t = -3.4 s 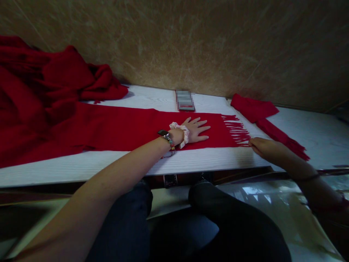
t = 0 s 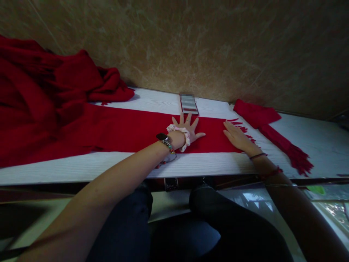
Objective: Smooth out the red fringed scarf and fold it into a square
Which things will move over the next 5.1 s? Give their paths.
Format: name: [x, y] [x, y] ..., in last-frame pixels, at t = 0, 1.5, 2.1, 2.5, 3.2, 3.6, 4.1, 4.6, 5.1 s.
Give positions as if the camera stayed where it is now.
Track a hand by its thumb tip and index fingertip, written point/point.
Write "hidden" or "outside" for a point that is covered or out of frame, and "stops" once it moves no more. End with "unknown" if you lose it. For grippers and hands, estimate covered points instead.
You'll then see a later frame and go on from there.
red fringed scarf: [147, 132] [144, 128] [143, 129] stops
left hand: [205, 134]/[197, 120] [182, 130]/[176, 119] unknown
right hand: [224, 131]/[222, 123] [220, 137]/[218, 128] [213, 135]/[212, 126] [208, 124]/[207, 115] [194, 133]/[191, 120] [220, 134]/[219, 124] [186, 137]/[185, 125] [204, 129]/[205, 119] [219, 131]/[219, 123]

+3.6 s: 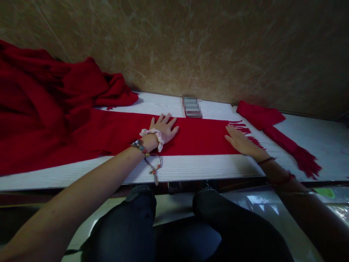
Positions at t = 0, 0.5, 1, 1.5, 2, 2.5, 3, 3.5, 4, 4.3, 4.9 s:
right hand: [224, 137]/[222, 126] [190, 140]/[189, 128] [208, 132]/[208, 121] [223, 134]/[223, 126] [186, 141]/[185, 129] [209, 134]/[210, 123] [196, 141]/[194, 130] [164, 145]/[161, 131] [164, 149]/[160, 136] [161, 158]/[155, 150] [161, 154]/[159, 150]

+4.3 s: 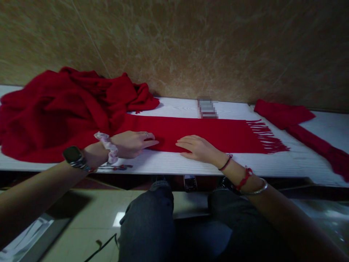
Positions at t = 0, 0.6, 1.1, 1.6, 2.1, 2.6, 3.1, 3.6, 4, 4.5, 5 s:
left hand: [144, 147]/[158, 144] [155, 144]/[158, 145] [147, 146]/[154, 148] [146, 147]/[154, 149] [132, 143]/[150, 146] [130, 145]/[139, 147] [121, 148]/[132, 151] [133, 148]/[143, 149] [140, 144]/[147, 135] [144, 149]/[138, 132] [146, 150]/[130, 131]
right hand: [181, 153]/[175, 146] [181, 149]/[179, 146] [184, 149]/[184, 151] [183, 150]/[185, 152] [184, 152]/[179, 154] [184, 152]/[181, 153] [185, 151]/[181, 152] [186, 153]/[180, 154] [180, 146]/[180, 150] [153, 137]/[147, 129] unknown

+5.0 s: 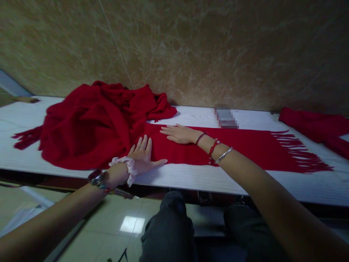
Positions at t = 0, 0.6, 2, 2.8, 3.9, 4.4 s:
red fringed scarf: [181, 146] [181, 146] [188, 145] [190, 145] [193, 146] [191, 148]
left hand: [165, 159]/[149, 139] [165, 159]/[150, 139] [191, 140]/[189, 130] [218, 136]/[213, 124] [221, 131]/[217, 130] [186, 133]/[186, 124]

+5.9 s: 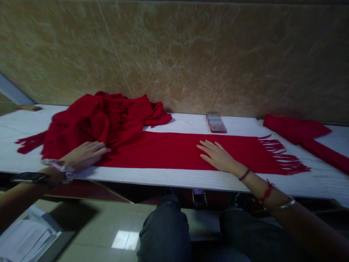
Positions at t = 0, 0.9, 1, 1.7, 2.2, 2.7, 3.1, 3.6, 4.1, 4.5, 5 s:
left hand: [99, 151]/[109, 152] [132, 157]/[143, 157] unknown
right hand: [201, 157]/[197, 146] [170, 167]/[169, 166] [167, 167]/[168, 165] [172, 164]/[171, 165] [173, 166]/[169, 168] [172, 163]/[170, 164] [171, 166]/[170, 169] [171, 168]/[170, 171] [173, 169]/[169, 172] [172, 169]/[170, 172] [170, 173]/[160, 166]

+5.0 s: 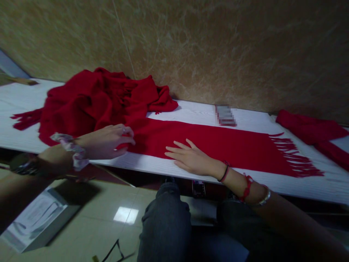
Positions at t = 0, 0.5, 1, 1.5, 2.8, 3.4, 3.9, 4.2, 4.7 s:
left hand: [129, 146]/[135, 147] [142, 143]/[146, 137] [140, 144]/[144, 133] [141, 145]/[141, 125] [149, 149]/[158, 150] [150, 147]/[154, 149] [148, 151]/[150, 156] [148, 153]/[151, 157] [153, 147]/[155, 147]
right hand: [174, 163]/[164, 155] [170, 152]/[163, 146] [166, 143]/[158, 135] [160, 139]/[151, 133] [167, 157]/[164, 151] [168, 150]/[169, 155] [166, 158]/[166, 161] [167, 157]/[167, 160] [169, 163]/[165, 161]

